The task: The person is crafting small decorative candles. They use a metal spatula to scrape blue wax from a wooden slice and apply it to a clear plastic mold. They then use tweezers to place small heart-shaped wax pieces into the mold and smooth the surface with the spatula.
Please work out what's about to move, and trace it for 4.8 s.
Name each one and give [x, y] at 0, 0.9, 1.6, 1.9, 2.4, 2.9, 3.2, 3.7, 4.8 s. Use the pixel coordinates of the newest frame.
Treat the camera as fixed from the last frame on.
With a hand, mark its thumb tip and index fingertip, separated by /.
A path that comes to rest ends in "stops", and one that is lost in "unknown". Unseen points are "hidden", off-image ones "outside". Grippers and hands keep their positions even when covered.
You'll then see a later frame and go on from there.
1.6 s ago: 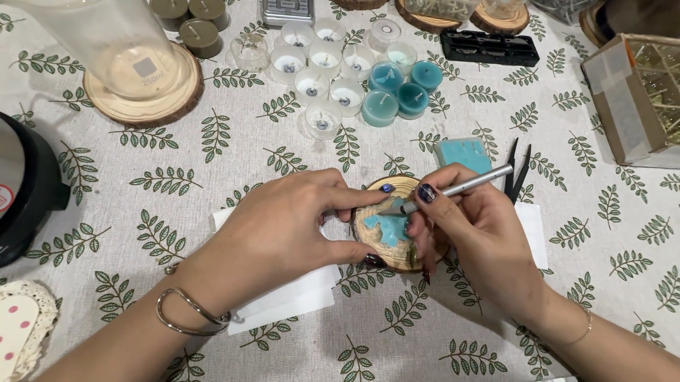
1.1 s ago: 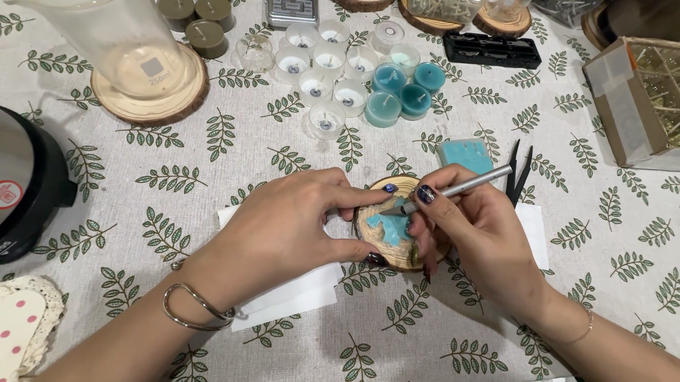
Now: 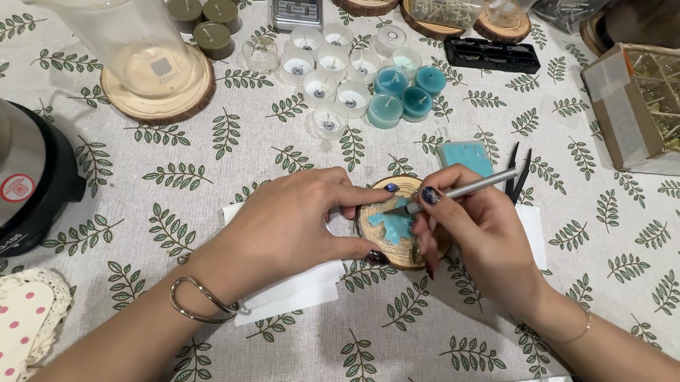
silver craft knife: [454, 193] [453, 198] [461, 193] [487, 193] [480, 184] [482, 65] [471, 68] [483, 37] hidden
left hand: [371, 258]/[385, 200] [372, 259]/[384, 199] [376, 260]/[390, 199] [374, 266]/[394, 200] [298, 261]/[283, 181] [303, 261]/[276, 206] [309, 257]/[280, 207] [308, 254]/[282, 208] [307, 248]/[279, 205]
right hand: [435, 199]/[424, 202] [430, 203]/[419, 207] [441, 195]/[431, 198] [471, 195]/[459, 194] [476, 182]/[464, 186] [459, 71]/[449, 69] [451, 76]/[444, 72] [460, 53]/[446, 41] [406, 104]/[389, 61]

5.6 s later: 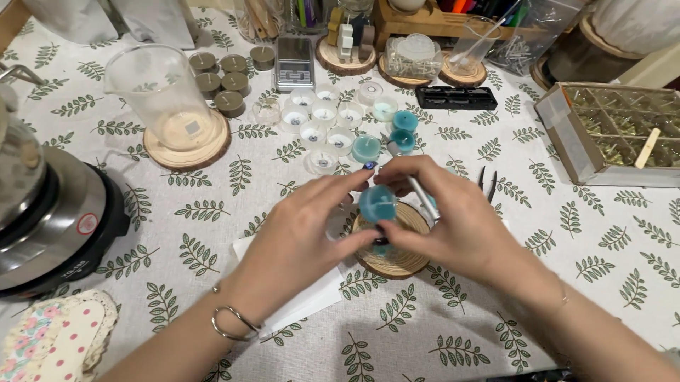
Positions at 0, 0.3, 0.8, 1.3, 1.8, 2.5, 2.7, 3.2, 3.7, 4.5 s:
silver craft knife: [416, 186] [413, 192] [403, 190] [478, 141] [442, 171] [458, 162] [460, 160] [453, 162] [443, 168] [433, 177]
blue tealight candle: [377, 204] [371, 206] [372, 209] [376, 202] [377, 211] [351, 200] [352, 203] [331, 214] [337, 209] [337, 209]
left hand: [373, 238]/[366, 172] [366, 235]/[364, 185] [364, 238]/[362, 192] [376, 232]/[370, 190] [377, 238]/[370, 199] [356, 226]/[350, 190] [352, 232]/[351, 196] [329, 243]/[331, 205] [334, 253]/[338, 174] [360, 268]/[358, 216]
right hand: [383, 229]/[384, 175] [375, 229]/[380, 174] [375, 229]/[378, 172] [474, 145]/[445, 143] [440, 165]/[431, 175] [458, 155]/[449, 162] [456, 154]/[448, 161] [449, 159]/[439, 163] [438, 165]/[428, 172] [431, 173]/[421, 181]

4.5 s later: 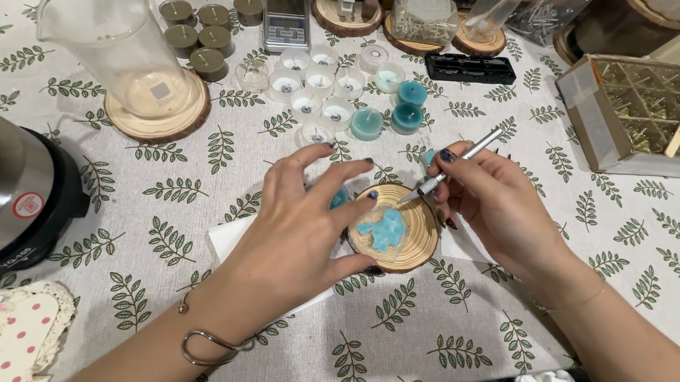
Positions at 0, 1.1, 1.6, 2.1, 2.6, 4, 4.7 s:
silver craft knife: [452, 167] [436, 184] [432, 184] [448, 176] [454, 168] [446, 171] [456, 165]
clear mold with blue wax: [382, 229] [383, 233] [382, 228] [391, 218] [398, 213] [398, 219] [403, 216]
left hand: [361, 268]/[362, 209] [364, 270]/[351, 208] [367, 261]/[356, 205] [373, 258]/[361, 196] [380, 241]/[371, 188] [362, 208]/[375, 224] [368, 210]/[381, 223]
right hand: [450, 162]/[437, 170] [418, 192]/[395, 187] [421, 208]/[398, 185] [427, 197]/[409, 179] [437, 191]/[421, 167] [429, 197]/[415, 171] [436, 190]/[426, 163]

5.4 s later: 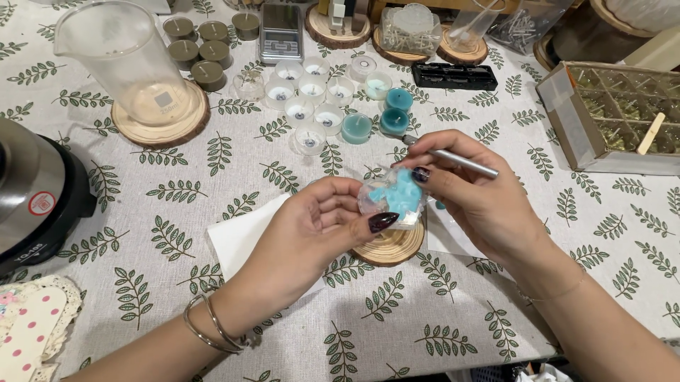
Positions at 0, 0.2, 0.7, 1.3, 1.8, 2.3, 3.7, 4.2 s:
silver craft knife: [443, 155] [444, 156] [440, 155] [443, 154] [444, 154] [443, 155] [467, 151] [460, 160]
clear mold with blue wax: [393, 199] [393, 199] [395, 203] [391, 197] [388, 193] [387, 194] [400, 214] [399, 219]
left hand: [373, 227]/[371, 196] [370, 226]/[370, 196] [370, 225]/[382, 198] [365, 218]/[374, 197] [367, 220]/[378, 186] [365, 220]/[378, 189] [366, 219]/[384, 209] [367, 225]/[384, 212]
right hand: [426, 176]/[415, 153] [426, 177]/[415, 154] [425, 177]/[414, 154] [428, 177]/[418, 154] [427, 177]/[417, 151] [426, 178]/[417, 152] [465, 152]/[442, 162] [452, 163]/[432, 173]

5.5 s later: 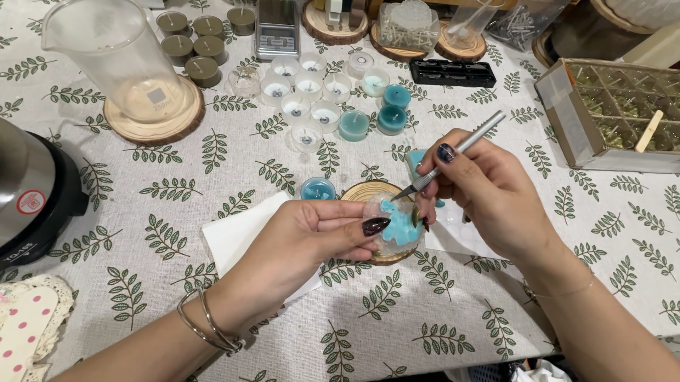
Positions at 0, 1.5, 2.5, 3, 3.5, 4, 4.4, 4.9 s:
silver craft knife: [449, 156] [486, 164] stops
clear mold with blue wax: [395, 224] [402, 244] [394, 246] [393, 246] [394, 252] [393, 257] [393, 260] [395, 263]
left hand: [365, 228]/[383, 213] [367, 227]/[381, 240] [360, 222]/[375, 233] [360, 223]/[375, 233] [364, 225]/[379, 236] [363, 231]/[371, 244] stops
right hand: [447, 155]/[430, 171] [424, 218]/[404, 217] [411, 219]/[388, 213] [410, 221]/[386, 218] [412, 226]/[391, 226] [412, 231]/[392, 229] stops

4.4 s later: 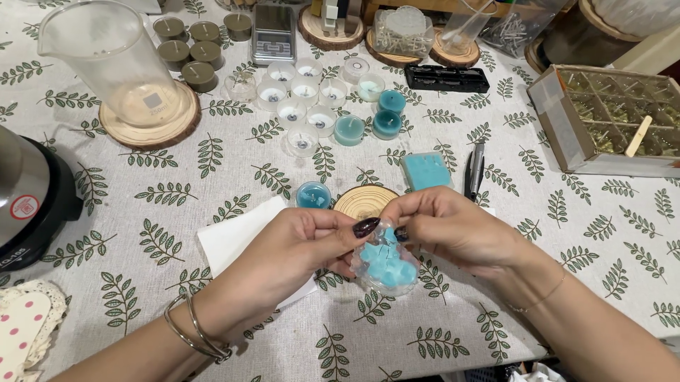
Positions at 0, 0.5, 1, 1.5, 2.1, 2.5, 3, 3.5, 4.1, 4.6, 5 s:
clear mold with blue wax: [387, 262] [388, 265] [378, 235] [372, 227] [373, 225] [375, 223] [377, 227] [382, 234] stops
left hand: [358, 235]/[367, 247] [360, 238]/[368, 248] [348, 213]/[360, 227] [339, 207]/[351, 220] [339, 207]/[352, 218] [340, 205]/[354, 213] [343, 209]/[355, 216] [349, 217]/[362, 225] stops
right hand: [404, 233]/[384, 234] [406, 235]/[386, 233] [401, 213]/[384, 202] [406, 211]/[376, 194] [404, 220]/[372, 192] [384, 244]/[372, 193] [378, 256]/[373, 199] [380, 263]/[378, 206] [386, 254]/[380, 198] [398, 225]/[381, 202] [399, 221]/[392, 205]

